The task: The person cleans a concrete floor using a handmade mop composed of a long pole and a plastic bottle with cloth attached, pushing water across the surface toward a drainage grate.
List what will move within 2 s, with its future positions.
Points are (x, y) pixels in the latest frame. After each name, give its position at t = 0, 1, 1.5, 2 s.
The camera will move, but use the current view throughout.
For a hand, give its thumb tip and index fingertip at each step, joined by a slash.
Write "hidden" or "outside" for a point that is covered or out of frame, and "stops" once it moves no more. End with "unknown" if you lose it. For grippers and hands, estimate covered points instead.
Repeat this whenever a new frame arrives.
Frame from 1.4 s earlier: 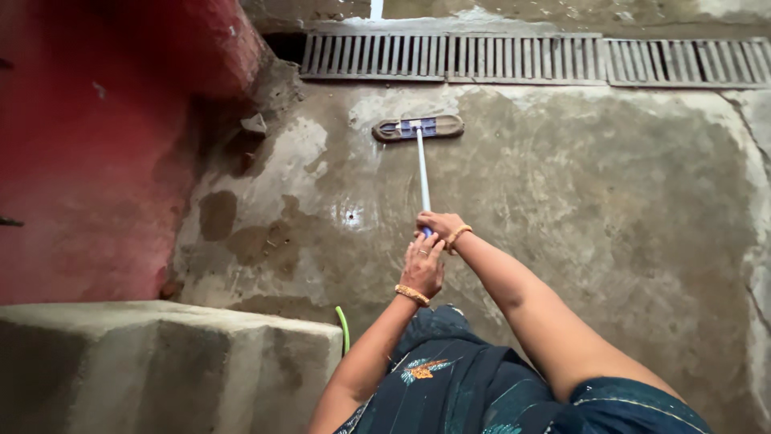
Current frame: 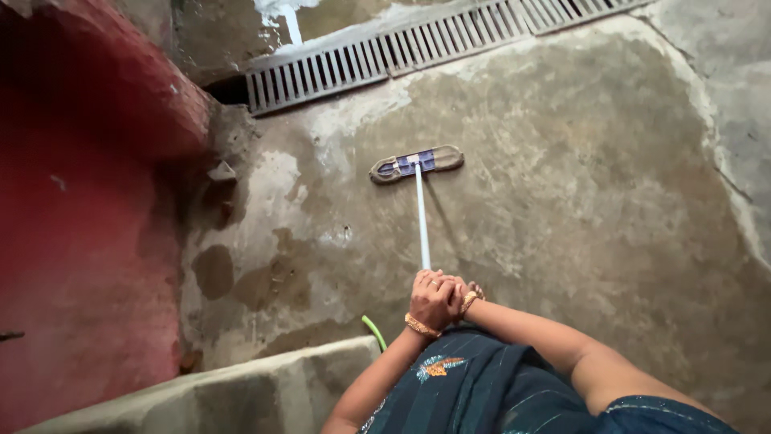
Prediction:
flat mop with white pole and purple head: (420, 197) (418, 150) (424, 202) (426, 235)
left hand: (458, 287)/(453, 284) (445, 237)/(442, 227) (445, 299)/(444, 285) (441, 317)/(436, 311)
right hand: (431, 295)/(422, 282) (437, 255)/(424, 247) (438, 311)/(423, 299) (416, 324)/(407, 309)

